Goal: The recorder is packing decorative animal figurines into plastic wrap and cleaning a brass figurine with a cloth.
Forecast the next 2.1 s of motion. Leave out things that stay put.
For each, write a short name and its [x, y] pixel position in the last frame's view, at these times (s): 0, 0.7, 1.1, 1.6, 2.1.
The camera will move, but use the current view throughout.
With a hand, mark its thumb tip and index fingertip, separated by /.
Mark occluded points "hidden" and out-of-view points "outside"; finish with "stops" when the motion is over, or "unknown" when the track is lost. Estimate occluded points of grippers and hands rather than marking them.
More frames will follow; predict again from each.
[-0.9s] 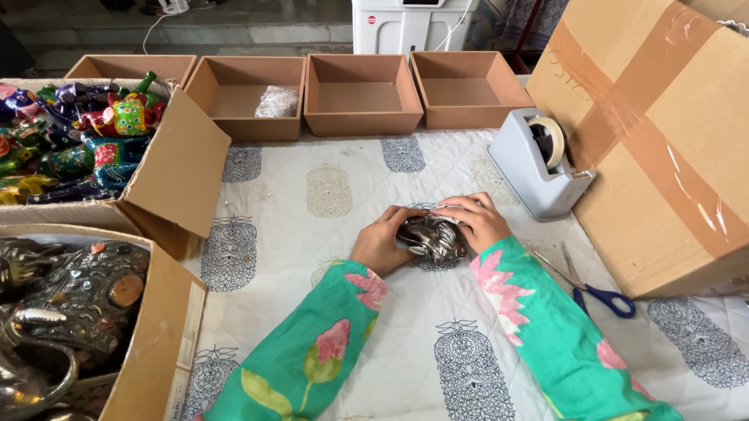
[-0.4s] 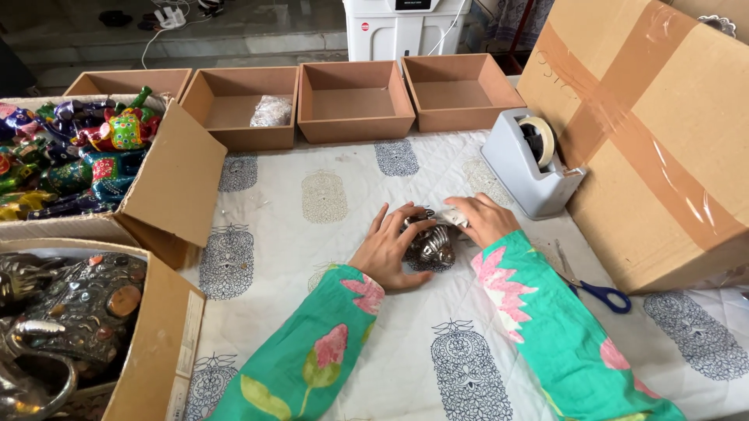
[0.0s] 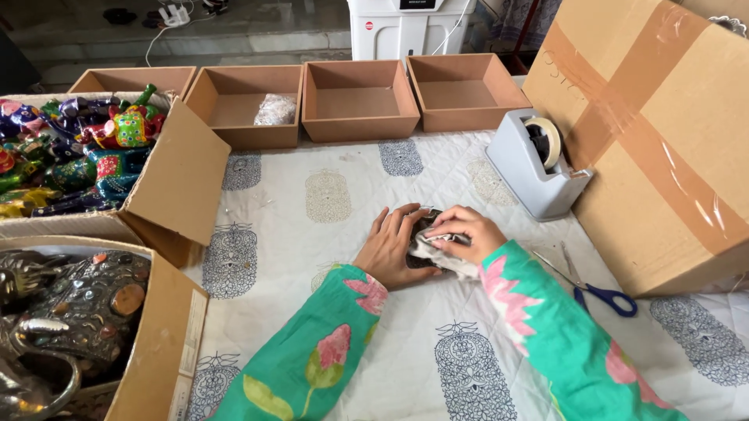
brass animal figurine: [424, 242] [429, 228] [421, 230] [426, 236] [427, 235]
white cleaning cloth: [447, 255] [458, 236] [449, 221] [465, 220] [460, 224]
left hand: [438, 276]/[424, 211] [422, 245]/[405, 194] [425, 257]/[412, 207] [423, 257]/[419, 214] [424, 245]/[407, 216]
right hand: [443, 242]/[435, 230] [465, 234]/[457, 226] [454, 221]/[447, 208] [481, 214]/[470, 210] [476, 222]/[463, 213]

